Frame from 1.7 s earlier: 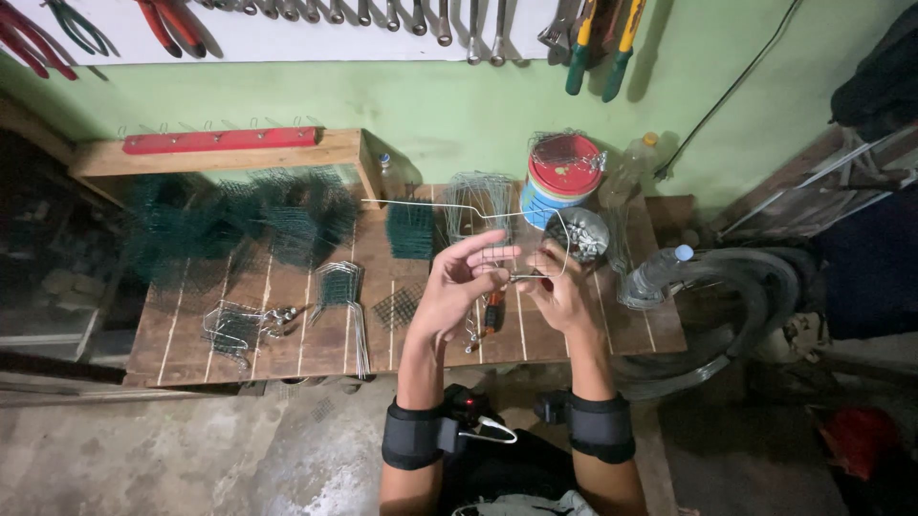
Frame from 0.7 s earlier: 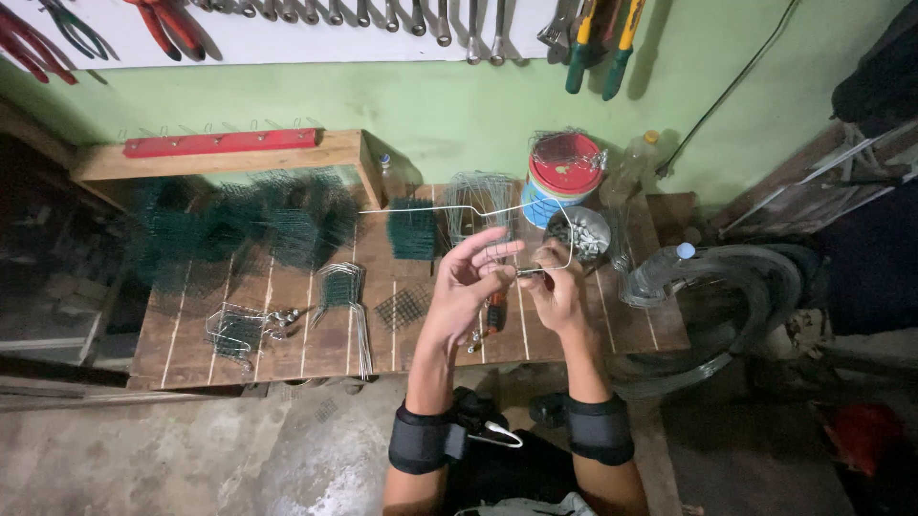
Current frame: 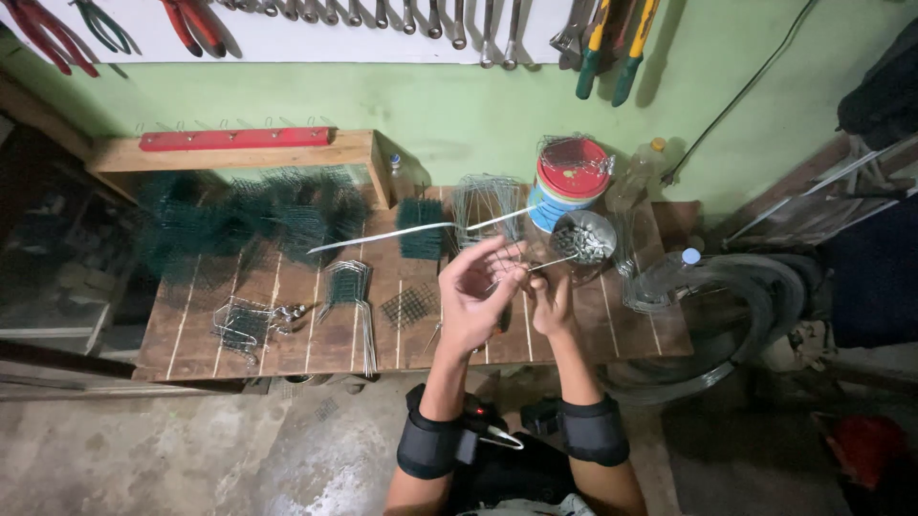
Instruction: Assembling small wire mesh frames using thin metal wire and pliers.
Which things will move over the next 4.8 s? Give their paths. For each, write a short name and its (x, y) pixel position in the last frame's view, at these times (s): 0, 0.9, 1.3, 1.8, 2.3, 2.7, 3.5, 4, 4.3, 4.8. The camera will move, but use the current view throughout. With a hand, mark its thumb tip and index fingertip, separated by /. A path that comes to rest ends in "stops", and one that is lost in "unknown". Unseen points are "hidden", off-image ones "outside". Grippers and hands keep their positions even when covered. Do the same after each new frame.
bent silver wire frame: (524, 236) (527, 234) (529, 233) (512, 241) (503, 264) (481, 221) (515, 232) (510, 238) stops
small green wire mesh square: (503, 265) (500, 260) (504, 260) (501, 261) (496, 271) (479, 253) (504, 260) stops
small red-handled pliers: (539, 282) (545, 279) (548, 275) (535, 278) (519, 283) (537, 271) (578, 256) (579, 255) (569, 258) (566, 257)
left hand: (516, 275)/(504, 236) (516, 277)/(504, 233) (520, 273)/(508, 233) (516, 268)/(504, 256) (505, 275)/(481, 275) (489, 255)/(447, 233) (523, 265)/(488, 242) (525, 269)/(532, 256) (527, 274)/(528, 263) (526, 271)/(526, 261)
right hand: (539, 281)/(522, 258) (534, 282)/(538, 257) (533, 276)/(541, 269) (527, 268)/(519, 260) (517, 276)/(511, 275) (517, 270)/(520, 257) (544, 253)/(546, 239) (549, 252)/(547, 233) (541, 255)/(544, 238) (540, 255)/(544, 240)

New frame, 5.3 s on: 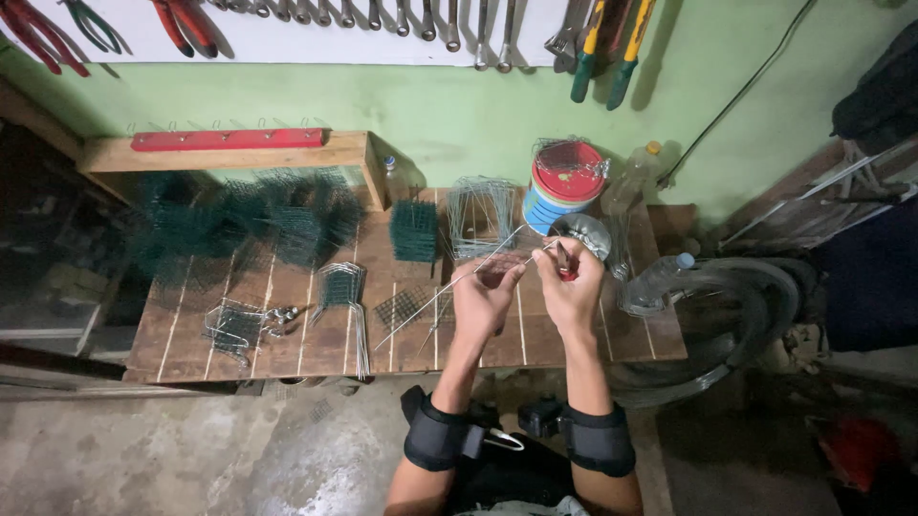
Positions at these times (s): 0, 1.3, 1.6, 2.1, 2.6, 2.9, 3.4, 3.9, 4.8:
bent silver wire frame: (505, 252) (516, 271) (517, 271) (512, 272) (496, 268) (467, 229) (432, 235) (461, 233) (492, 227)
small green wire mesh square: (502, 264) (501, 271) (497, 270) (491, 272) (489, 273) (467, 252) (449, 251) (472, 258) (505, 226)
small red-handled pliers: (564, 262) (556, 272) (554, 276) (548, 279) (563, 264) (565, 267) (531, 289) (545, 271) (563, 272)
left hand: (523, 266)/(519, 257) (516, 280)/(519, 269) (509, 280)/(515, 266) (501, 281)/(502, 272) (499, 288)/(503, 267) (474, 257)/(458, 228) (461, 254)/(440, 255) (486, 265)/(461, 252) (503, 273)/(497, 238)
right hand: (537, 253)/(544, 247) (533, 273)/(538, 257) (528, 283)/(526, 264) (523, 281)/(521, 269) (533, 269)/(541, 235) (540, 260)/(547, 248) (503, 298)/(516, 258) (522, 260)/(516, 268) (546, 254)/(541, 263)

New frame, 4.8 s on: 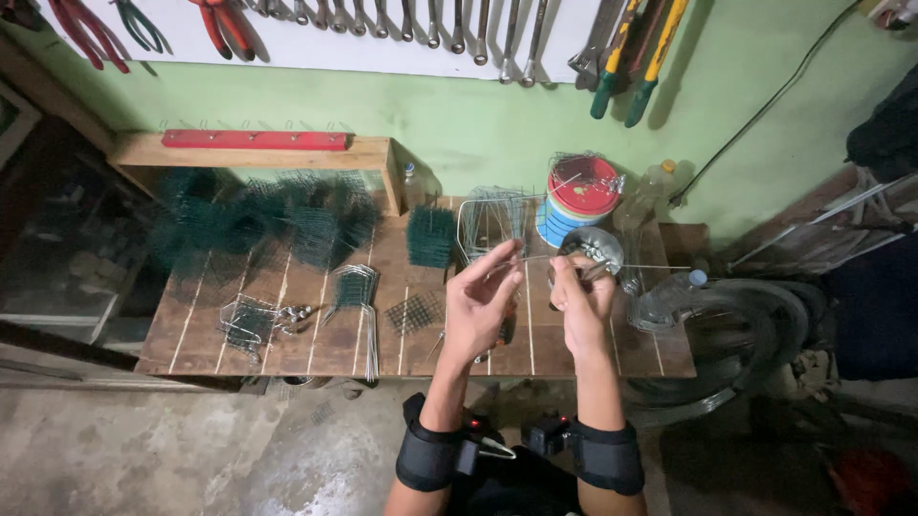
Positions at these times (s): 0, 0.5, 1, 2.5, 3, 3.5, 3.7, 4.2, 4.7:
bent silver wire frame: (509, 232) (511, 233) (512, 234) (506, 226) (506, 224) (511, 223) (516, 225) (524, 246) (513, 231)
small green wire mesh square: (522, 232) (523, 234) (516, 241) (508, 210) (509, 209) (512, 213) (518, 219) (522, 246) (515, 225)
small red-handled pliers: (577, 281) (582, 281) (577, 278) (530, 280) (531, 281) (533, 278) (535, 278) (535, 288) (539, 273)
left hand: (518, 278)/(514, 244) (515, 273)/(510, 243) (514, 272)/(517, 252) (513, 250)/(511, 232) (516, 249)/(514, 231) (521, 254)/(517, 236) (522, 256)/(522, 238) (523, 269)/(532, 249) (517, 261)/(516, 240)
right hand: (560, 262)/(555, 271) (559, 264)/(557, 275) (568, 260)/(563, 269) (530, 264)/(511, 275) (535, 266)/(519, 276) (536, 265)/(528, 283) (536, 265)/(522, 272) (540, 266)/(521, 283) (535, 271)/(531, 267)

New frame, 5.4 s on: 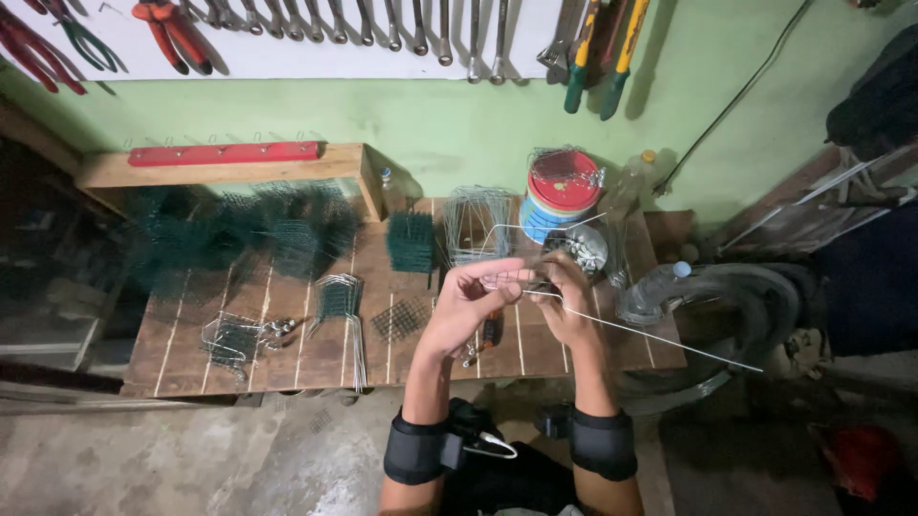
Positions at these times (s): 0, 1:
bent silver wire frame: (534, 258) (512, 239)
small green wire mesh square: (502, 281) (510, 258)

